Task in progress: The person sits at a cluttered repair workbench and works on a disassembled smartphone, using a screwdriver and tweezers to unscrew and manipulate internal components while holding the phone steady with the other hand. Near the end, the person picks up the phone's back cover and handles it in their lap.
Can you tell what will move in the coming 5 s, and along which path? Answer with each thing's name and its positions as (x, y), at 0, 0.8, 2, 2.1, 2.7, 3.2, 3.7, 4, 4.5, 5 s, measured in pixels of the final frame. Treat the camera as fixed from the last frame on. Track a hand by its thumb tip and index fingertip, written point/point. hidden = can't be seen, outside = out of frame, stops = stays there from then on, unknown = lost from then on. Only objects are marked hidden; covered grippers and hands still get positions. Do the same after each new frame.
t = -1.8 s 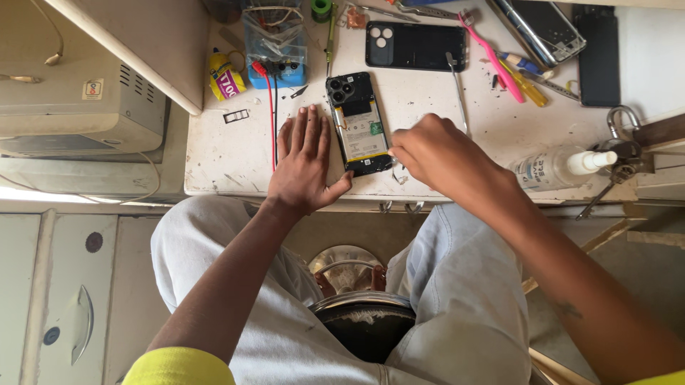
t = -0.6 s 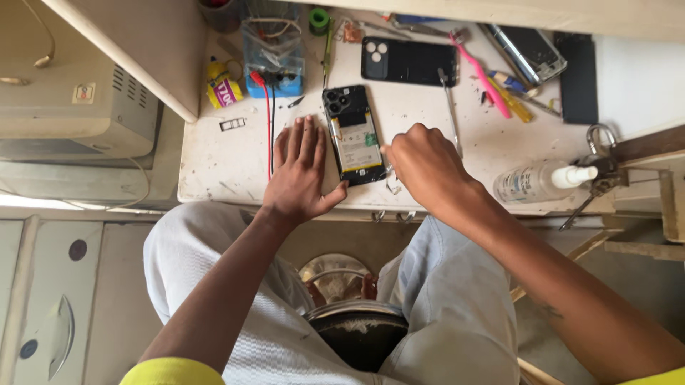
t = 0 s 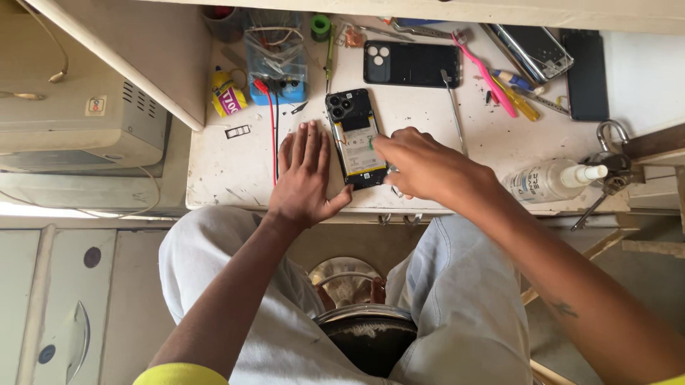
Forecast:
silver precision screwdriver: (391, 169) hidden (439, 144) (435, 137) (436, 143) stops
left hand: (352, 188)/(321, 131) (360, 177)/(315, 118) (370, 185)/(317, 116) (370, 186)/(317, 117) (368, 193)/(318, 121) stops
right hand: (389, 171)/(391, 162) (390, 166)/(397, 169) (434, 151)/(444, 148) (432, 145)/(443, 144) (396, 77)/(406, 81) (389, 92)/(398, 91) (377, 192)/(381, 186) stops

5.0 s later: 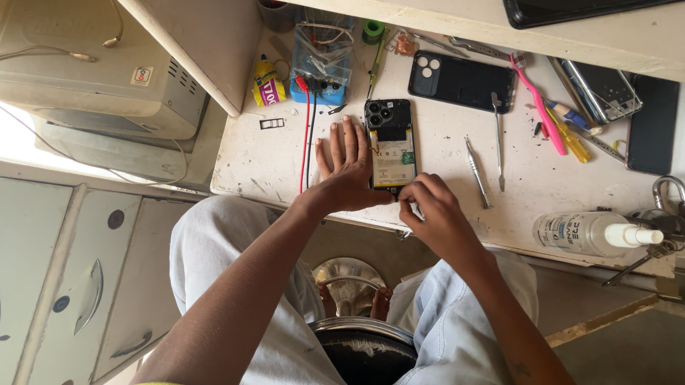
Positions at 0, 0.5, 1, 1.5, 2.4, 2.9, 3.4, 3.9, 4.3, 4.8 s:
right hand: (402, 205)/(406, 199) (403, 205)/(408, 198) (407, 207)/(407, 202) (402, 219)/(405, 213) (404, 203)/(407, 198) (413, 202)/(410, 194) (414, 214)/(403, 198) (413, 216)/(402, 200) (424, 209)/(415, 194) (480, 191)/(492, 186)

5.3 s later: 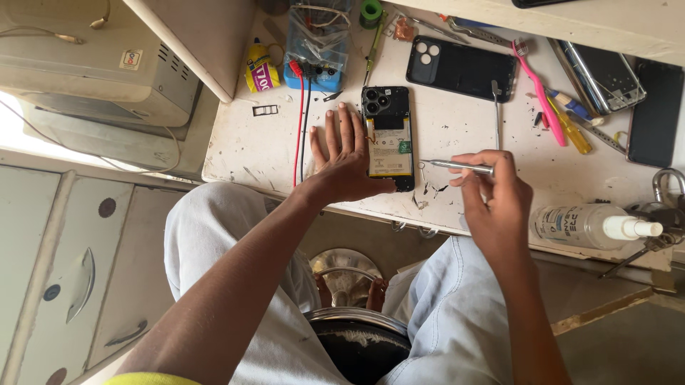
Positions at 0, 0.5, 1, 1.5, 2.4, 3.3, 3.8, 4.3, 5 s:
silver precision screwdriver: (458, 166) (451, 179) (440, 183) (433, 182) (433, 182) (436, 185) (435, 186) (433, 185) (430, 181)
right hand: (466, 171)/(471, 162) (452, 180)/(458, 171) (436, 185)/(442, 176) (430, 188)/(435, 177) (432, 188)/(439, 177) (434, 188)/(443, 184) (436, 186)/(445, 182) (431, 185)/(439, 181) (428, 182)/(434, 176)

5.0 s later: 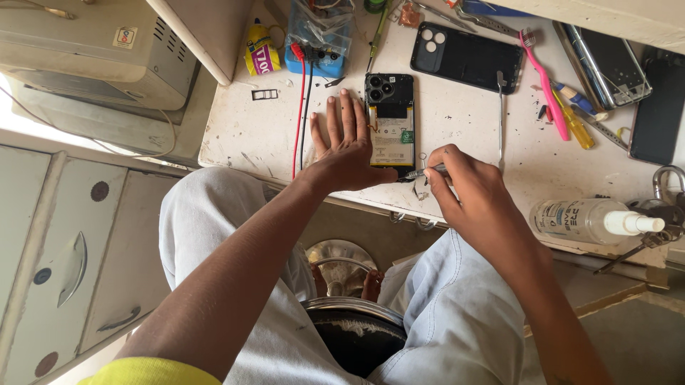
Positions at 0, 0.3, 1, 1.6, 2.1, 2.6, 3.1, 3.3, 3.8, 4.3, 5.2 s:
silver precision screwdriver: (431, 171) (425, 170) hidden hidden hidden hidden hidden hidden hidden hidden (464, 161)
left hand: (397, 181)/(353, 99) (398, 180)/(354, 98) (395, 157)/(356, 100) (401, 152)/(360, 97) stops
right hand: (429, 173)/(435, 167) (414, 171)/(430, 165) (405, 167)/(425, 162) (403, 157)/(422, 154) (406, 164)/(431, 162) (409, 173)/(430, 163) (408, 173)/(424, 154) (411, 163)/(419, 152) (410, 165)/(417, 158) (425, 169)/(418, 155) (459, 165)/(458, 168)

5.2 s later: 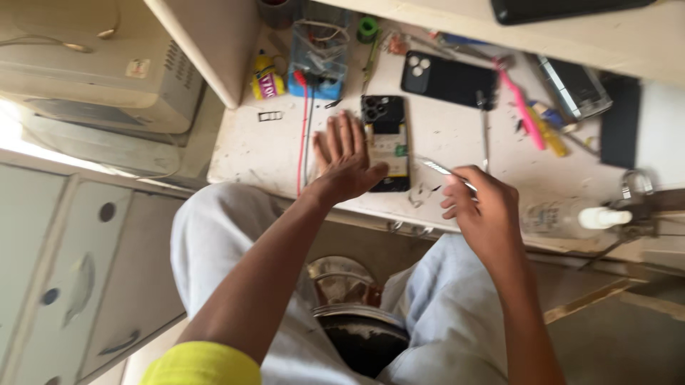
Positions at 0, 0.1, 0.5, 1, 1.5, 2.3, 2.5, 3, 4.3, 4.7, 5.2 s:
silver precision screwdriver: (449, 174) (456, 178) (465, 152) (473, 145) (467, 143) (465, 145) (466, 144) (466, 143) hidden (475, 157) (475, 157)
black phone back cover: (448, 79) (448, 79) (448, 79) (448, 79) (448, 79) (448, 79) (448, 79) (448, 79) (448, 79) (444, 87) (417, 86)
left hand: (389, 165)/(353, 115) (393, 175)/(351, 116) (387, 182)/(349, 119) (381, 176)/(344, 122) (371, 179)/(345, 133) (349, 164)/(347, 151) (383, 184)/(374, 156) (376, 178)/(366, 144) (376, 188)/(361, 149) stops
right hand: (446, 178)/(445, 181) (458, 180)/(455, 184) (461, 168)/(464, 164) (455, 165)/(459, 161) (453, 166)/(457, 161) (454, 169)/(459, 164) (455, 169)/(460, 164) (456, 168)/(461, 164) (451, 103)/(463, 94) (444, 115)/(433, 109) (420, 120)/(415, 107)

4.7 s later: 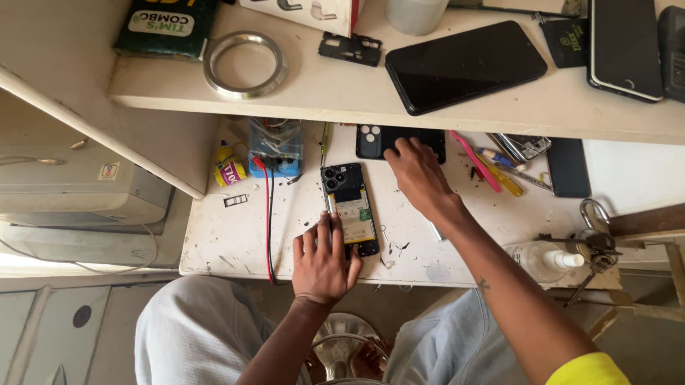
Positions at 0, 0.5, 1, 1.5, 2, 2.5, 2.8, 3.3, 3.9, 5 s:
black phone back cover: (400, 143) (373, 149) (369, 169) (387, 156) (362, 240) (382, 298) (392, 301) (402, 305) (423, 336) (415, 325)
left hand: (354, 250)/(332, 213) (353, 248)/(330, 212) (354, 248)/(331, 212) (355, 246)/(332, 209) (341, 259)/(329, 240) (343, 306)/(371, 298) (355, 303)/(387, 297) (364, 307)/(391, 307) (389, 327)/(417, 321) (386, 325)/(412, 325)
right hand: (407, 165)/(396, 161) (384, 175)/(378, 164) (377, 198)/(368, 187) (403, 194)/(396, 180) (371, 280)/(359, 258) (385, 348)/(374, 320) (405, 336)/(397, 307) (403, 345)/(403, 337) (428, 306)/(440, 300) (437, 303)/(445, 302)

